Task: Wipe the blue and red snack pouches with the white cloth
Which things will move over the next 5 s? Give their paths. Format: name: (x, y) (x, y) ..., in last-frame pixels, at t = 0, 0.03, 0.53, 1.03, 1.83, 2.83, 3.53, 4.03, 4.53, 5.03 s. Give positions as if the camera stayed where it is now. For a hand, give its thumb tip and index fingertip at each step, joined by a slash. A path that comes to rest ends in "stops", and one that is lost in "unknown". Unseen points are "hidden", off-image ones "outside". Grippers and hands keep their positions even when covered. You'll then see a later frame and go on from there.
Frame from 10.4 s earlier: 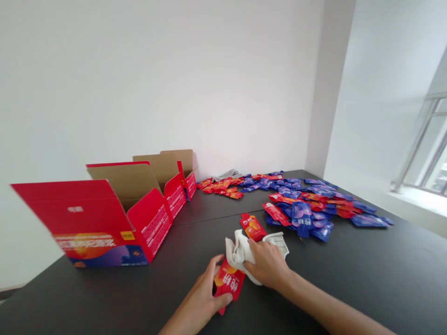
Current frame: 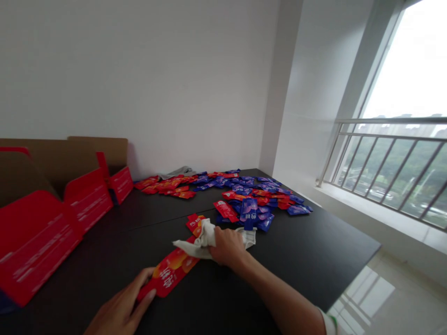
white cloth: (208, 239) (209, 239) (203, 291) (196, 295) (196, 295) (196, 295) (195, 285) (162, 293) (182, 264) (187, 254)
red snack pouch: (171, 270) (170, 269) (124, 273) (147, 276) (246, 204) (243, 255) stops
red snack pouch: (196, 224) (196, 224) (196, 224) (196, 224) (196, 224) (171, 247) (153, 276) (189, 258) (177, 291) (179, 288)
left hand: (151, 287)/(156, 271) (150, 284)/(153, 272) (102, 272)/(101, 274) (123, 268)/(123, 267) (143, 273)/(140, 262) (150, 273)/(141, 247) (142, 277)/(141, 296) (160, 296)/(167, 302) (161, 292)/(165, 307) (164, 293)/(166, 310)
right hand: (209, 249)/(215, 238) (212, 247)/(218, 238) (207, 297)/(210, 270) (178, 274)/(175, 272) (245, 205)/(249, 199) (195, 240)/(189, 245) (211, 284)/(210, 258) (177, 289)/(181, 271) (192, 266)/(192, 253) (195, 258)/(196, 248)

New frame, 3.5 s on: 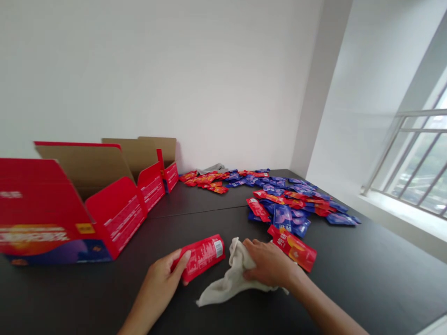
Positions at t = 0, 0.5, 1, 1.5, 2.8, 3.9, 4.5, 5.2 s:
white cloth: (236, 274) (210, 273) (224, 251) (228, 243) (214, 264) (239, 239) (233, 267) (233, 267)
red snack pouch: (201, 257) (229, 247) (220, 275) (221, 273) (222, 280) (203, 243) (214, 248) (287, 203)
left hand: (191, 255)/(190, 271) (205, 275)/(209, 282) (205, 272)/(207, 286) (207, 273)/(208, 289) (204, 275)/(211, 283) (189, 254)/(187, 270) (187, 264)/(195, 256) (194, 260)/(200, 242)
right hand: (247, 277)/(245, 251) (217, 273)/(220, 257) (229, 255)/(229, 243) (231, 248)/(232, 239) (225, 262)/(224, 248) (245, 236)/(247, 229) (229, 233)/(221, 236) (287, 209)/(290, 202)

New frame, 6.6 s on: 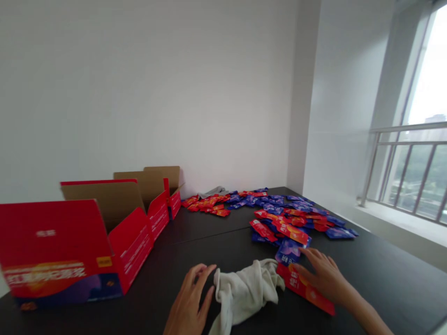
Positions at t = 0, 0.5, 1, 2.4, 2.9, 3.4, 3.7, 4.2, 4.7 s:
red snack pouch: (307, 289) (290, 247) (294, 226) (321, 266) stops
red snack pouch: (221, 213) (221, 213) (221, 213) (221, 213) (223, 217) (232, 226) (220, 252) (207, 274) (197, 267)
right hand: (296, 265)/(295, 250) (290, 253)/(294, 236) (289, 230)/(298, 224) (224, 222)/(228, 213) (223, 224)/(226, 216) (232, 239)/(233, 227) (229, 269)/(224, 256) (232, 295)/(232, 260) unknown

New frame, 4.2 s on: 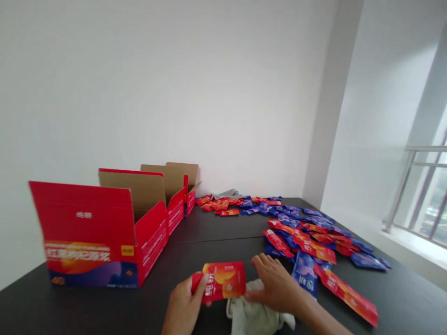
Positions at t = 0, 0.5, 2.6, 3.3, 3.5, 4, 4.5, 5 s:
white cloth: (257, 315) hidden hidden (238, 268) (232, 273) (238, 264) (229, 283) hidden
red snack pouch: (221, 281) (212, 271) (233, 296) (234, 294) (232, 300) (234, 292) (231, 300) (233, 295)
left hand: (209, 275)/(207, 293) (203, 274)/(203, 281) (229, 300)/(224, 326) (230, 299)/(225, 324) (229, 299)/(224, 324) (229, 299)/(224, 324) (228, 299)/(222, 325) (230, 300)/(227, 323)

